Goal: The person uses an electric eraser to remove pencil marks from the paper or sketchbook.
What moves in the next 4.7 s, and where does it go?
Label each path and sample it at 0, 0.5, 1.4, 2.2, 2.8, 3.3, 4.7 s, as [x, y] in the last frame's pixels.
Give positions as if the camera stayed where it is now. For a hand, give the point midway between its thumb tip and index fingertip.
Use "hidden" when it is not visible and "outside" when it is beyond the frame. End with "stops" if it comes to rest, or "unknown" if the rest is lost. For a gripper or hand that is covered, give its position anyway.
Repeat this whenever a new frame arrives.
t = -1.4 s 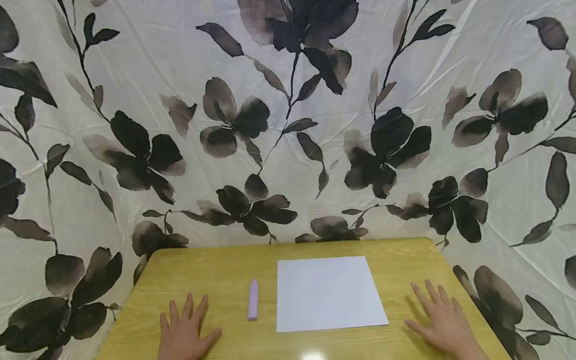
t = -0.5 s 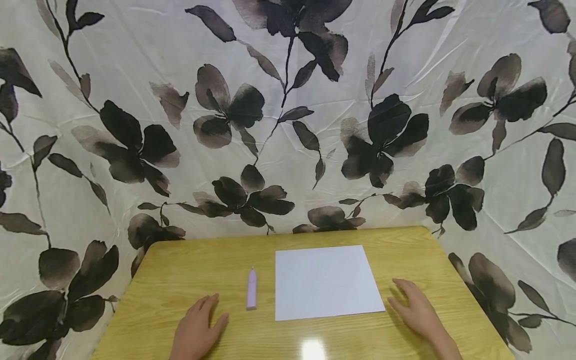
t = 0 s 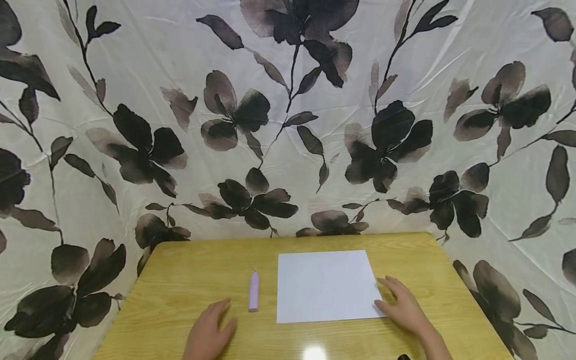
lilac electric eraser: [254, 291] [254, 291] [254, 291] [255, 290] [256, 287] [256, 286] [267, 299]
left hand: [228, 305] [236, 305] [240, 303] [250, 286] [247, 286] [249, 283] [268, 294]
right hand: [367, 287] [358, 282] [348, 283] unknown

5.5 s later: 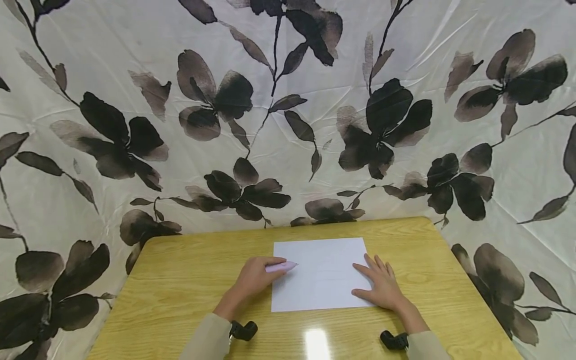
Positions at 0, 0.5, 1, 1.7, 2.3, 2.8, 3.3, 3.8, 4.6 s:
lilac electric eraser: [281, 267] [284, 259] [287, 262] [286, 263] [287, 263] [286, 263] [287, 263] [291, 273] [291, 262]
left hand: [278, 264] [283, 258] [286, 260] [284, 263] [284, 262] [284, 261] [285, 262] [288, 271] [290, 261]

